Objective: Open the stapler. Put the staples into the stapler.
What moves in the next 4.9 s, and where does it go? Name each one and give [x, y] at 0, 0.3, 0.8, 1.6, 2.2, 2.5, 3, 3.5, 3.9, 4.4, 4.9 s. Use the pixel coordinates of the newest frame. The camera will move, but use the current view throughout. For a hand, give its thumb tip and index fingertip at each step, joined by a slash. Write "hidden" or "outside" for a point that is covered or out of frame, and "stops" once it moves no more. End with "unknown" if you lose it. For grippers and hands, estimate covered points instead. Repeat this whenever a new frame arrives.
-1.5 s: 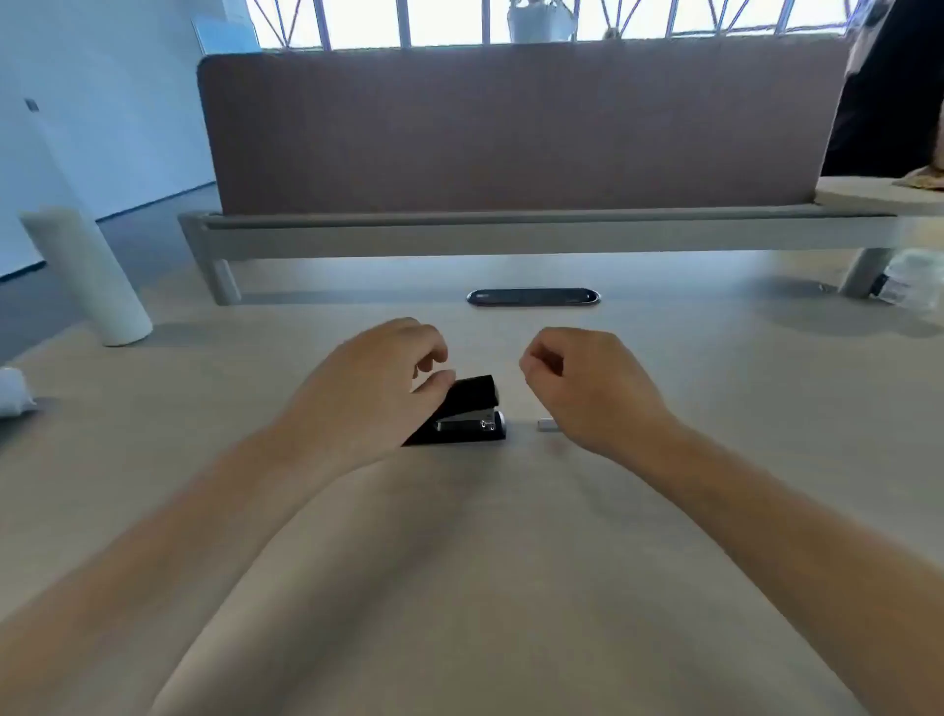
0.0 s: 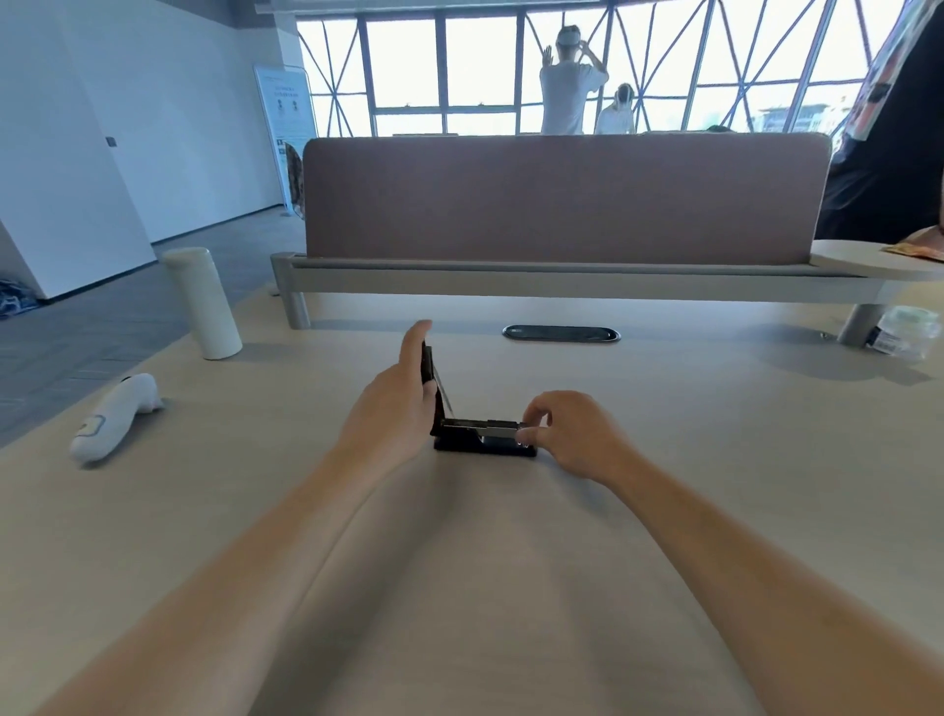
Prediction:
silver strip of staples: hidden hidden hidden [573, 442] [511, 414] [501, 422] [505, 424] [505, 425] hidden hidden hidden
left hand: [432, 378]/[430, 322] [403, 396]/[378, 376] [469, 421]/[457, 391] [502, 430]/[496, 401] [486, 418]/[484, 397] [490, 419]/[492, 409] [495, 419]/[496, 422] [492, 422]/[494, 424] [490, 425]/[483, 424] [479, 419]/[470, 404] [401, 395]/[389, 382]
right hand: [514, 431]/[524, 429] [518, 431]/[524, 427] [523, 435]/[530, 424] [584, 444]/[583, 435] [524, 413]/[524, 414] [517, 418]/[514, 419] [516, 419]/[514, 419] [518, 422]/[515, 419] [521, 427]/[519, 416] [521, 431]/[522, 414] [523, 433]/[520, 426]

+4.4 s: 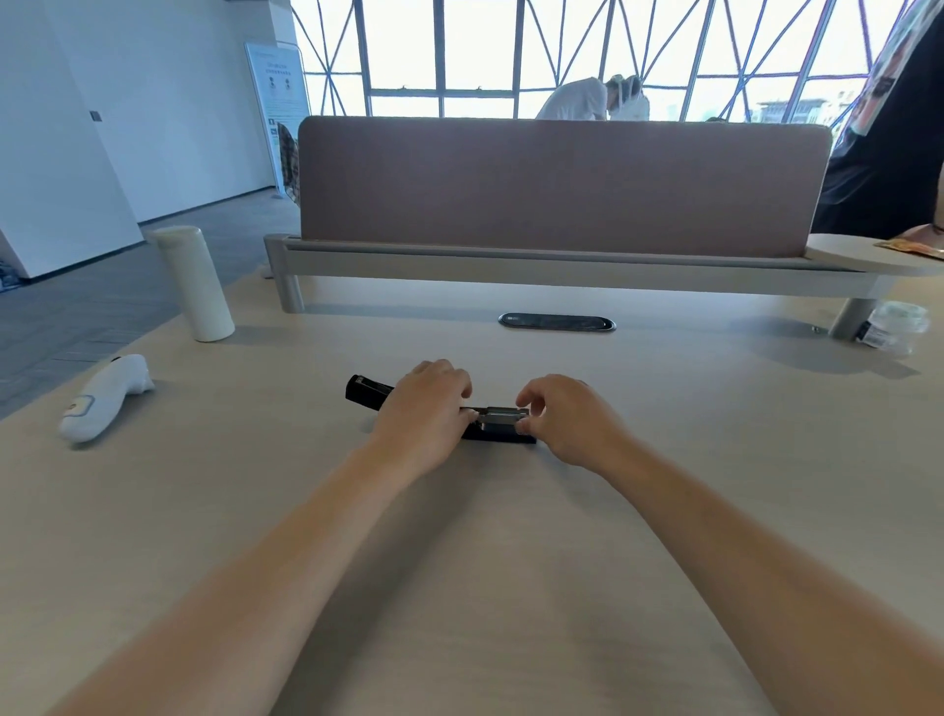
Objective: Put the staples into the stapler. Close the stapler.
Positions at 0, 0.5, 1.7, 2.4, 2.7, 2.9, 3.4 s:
black stapler: [478, 422] [463, 421] [484, 416] [385, 343] [373, 328] stops
left hand: [476, 405]/[467, 390] [398, 380]/[386, 367] [464, 417]/[471, 404] [351, 357]/[361, 337] [338, 339]/[346, 316] stops
right hand: [518, 417]/[519, 400] [519, 420]/[517, 412] [508, 409]/[515, 393] [408, 336]/[410, 325] [395, 321]/[394, 313] [394, 318]/[394, 309] [395, 320]/[411, 303]

